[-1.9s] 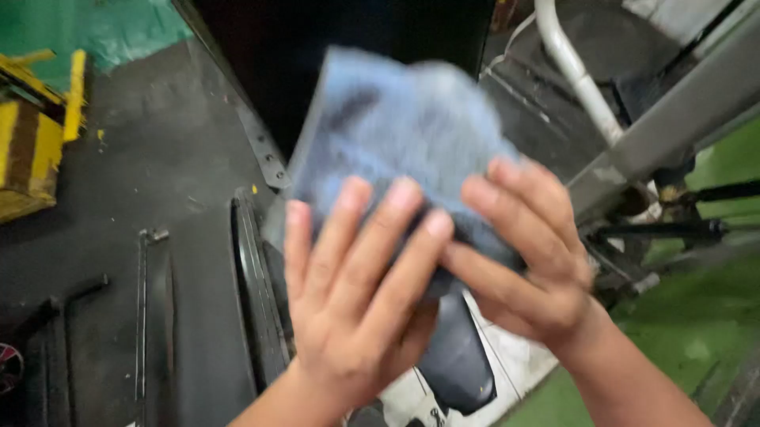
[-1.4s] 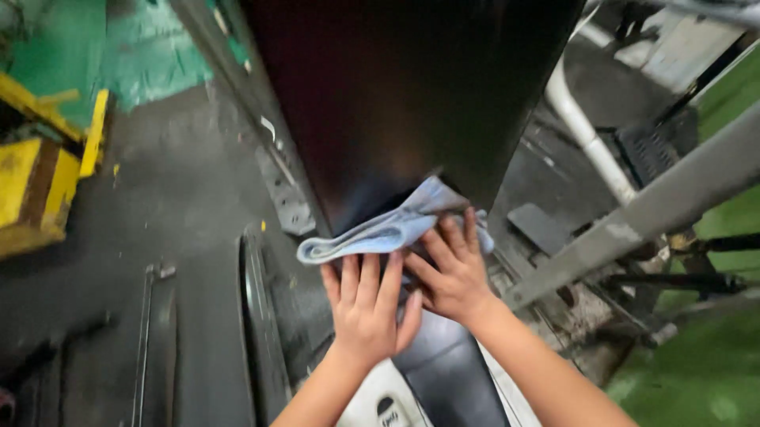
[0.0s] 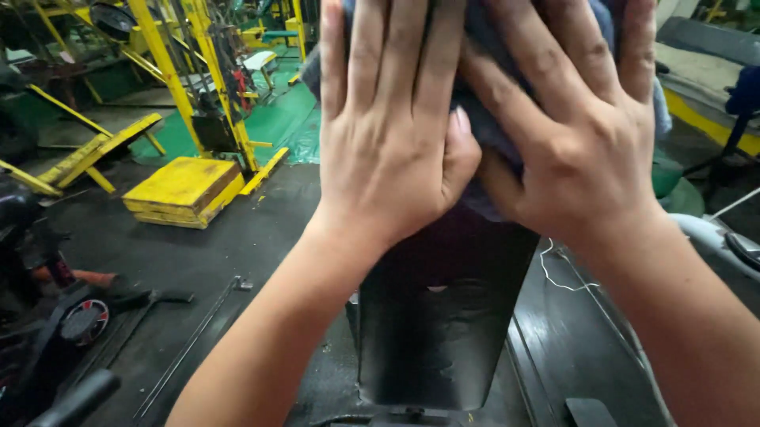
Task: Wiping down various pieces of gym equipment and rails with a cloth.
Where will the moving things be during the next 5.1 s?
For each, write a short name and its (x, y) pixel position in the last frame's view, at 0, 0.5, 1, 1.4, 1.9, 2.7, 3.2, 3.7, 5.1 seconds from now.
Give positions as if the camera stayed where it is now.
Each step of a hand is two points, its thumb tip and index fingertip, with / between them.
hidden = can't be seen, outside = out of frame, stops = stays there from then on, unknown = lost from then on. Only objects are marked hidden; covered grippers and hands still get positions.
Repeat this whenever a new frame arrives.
blue cleaning cloth: (481, 71) (471, 64) (475, 56) (482, 109) (465, 334) (459, 351) (487, 219) (501, 14) (445, 411)
left hand: (460, 123)/(445, 0) (454, 111)/outside unknown
right hand: (476, 135)/(461, 68) (459, 120)/(446, 46) (459, 121)/outside (431, 184)/(453, 38) (468, 365)/(457, 339) (473, 401)/(463, 376) (479, 295)/(479, 244) (490, 121)/outside outside/(432, 413)

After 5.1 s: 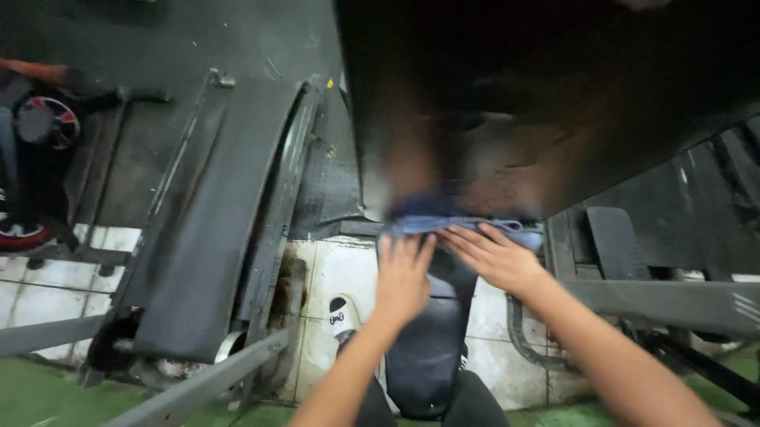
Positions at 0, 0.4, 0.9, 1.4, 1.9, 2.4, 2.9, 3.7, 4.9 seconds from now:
blue cleaning cloth: (457, 234) (498, 210) (585, 152) (481, 225) (530, 193) (539, 323) outside outside hidden
left hand: (425, 275)/(430, 236) (471, 281)/(453, 225) (494, 211)/(497, 155) (453, 263)/(459, 214) (470, 223)/(512, 185) (516, 302)/(525, 280) outside outside unknown
right hand: (469, 255)/(444, 234) (502, 232)/(476, 208) (576, 195)/(565, 165) (500, 256)/(496, 224) (554, 246)/(560, 209) (536, 317)/(539, 288) outside outside unknown

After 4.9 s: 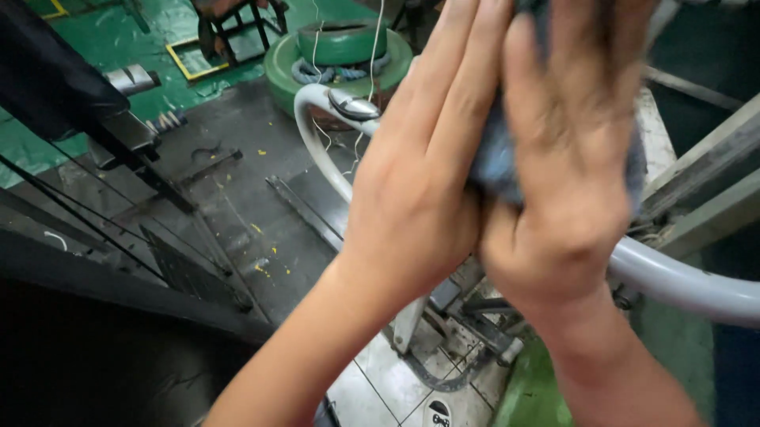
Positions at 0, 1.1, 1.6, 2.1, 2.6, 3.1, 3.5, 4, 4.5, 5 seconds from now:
blue cleaning cloth: (522, 119) (648, 367) outside (726, 245) (411, 262) (385, 253) (378, 212) (415, 230) (366, 315) (143, 411)
left hand: (472, 140)/(486, 34) outside outside outside (391, 299)/(402, 271) (387, 278)/(371, 255) (395, 232)/(368, 221) (392, 246)/(394, 241) (352, 315)/(312, 296) (140, 408)/(82, 413)
right hand: (507, 136)/(513, 32) outside unknown

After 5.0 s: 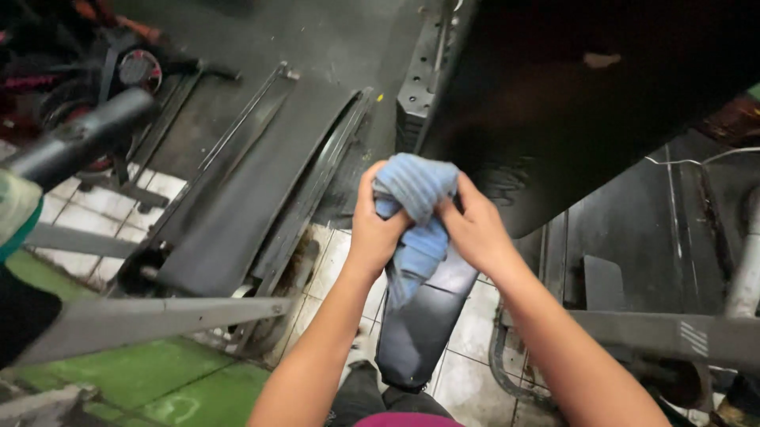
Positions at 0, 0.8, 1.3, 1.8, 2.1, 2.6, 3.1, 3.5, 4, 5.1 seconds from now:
blue cleaning cloth: (413, 216) (314, 80) (363, 69) (394, 101) (375, 135) (317, 47) outside outside outside outside
left hand: (416, 212)/(391, 168) (315, 75)/(299, 54) (363, 66)/(352, 44) (392, 107)/(404, 73) (362, 105)/(373, 78) (314, 34)/(314, 8) outside outside outside outside
right hand: (438, 198)/(437, 176) (312, 77)/(341, 46) (354, 76)/(391, 58) unknown

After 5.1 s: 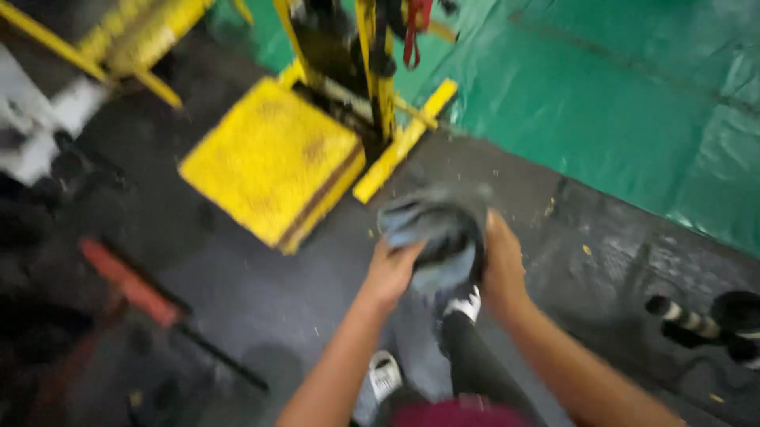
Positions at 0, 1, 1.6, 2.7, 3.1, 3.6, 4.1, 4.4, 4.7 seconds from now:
blue cleaning cloth: (437, 243) (342, 117) (316, 94) (343, 92) (364, 112) (399, 250) outside outside outside
left hand: (424, 243)/(426, 228) (316, 113)/(310, 99) (271, 72)/(264, 73) (295, 113)/(311, 96) (345, 132)/(349, 128) (410, 301)/(398, 290) outside outside outside
right hand: (489, 226)/(470, 216) (352, 118)/(351, 97) (367, 88)/(370, 91) (357, 63)/(349, 69) (348, 84)/(325, 87) (381, 236)/(357, 269) outside outside outside

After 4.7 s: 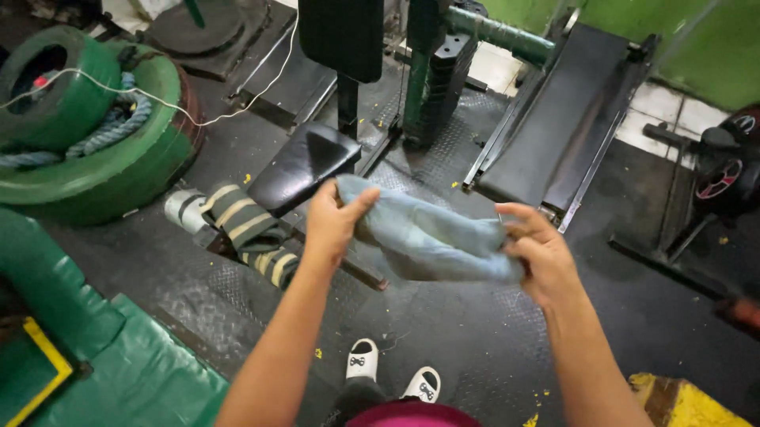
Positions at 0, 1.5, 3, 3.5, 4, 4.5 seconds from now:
blue cleaning cloth: (430, 235) (547, 158) (571, 73) (554, 35) outside outside
left hand: (379, 194)/(370, 190) (533, 152)/(532, 132) (506, 79)/(491, 40) outside (460, 12)/(506, 17) outside
right hand: (510, 253)/(501, 214) (565, 173)/(609, 110) (550, 94)/(589, 50) (498, 82)/(487, 53) (508, 42)/outside outside

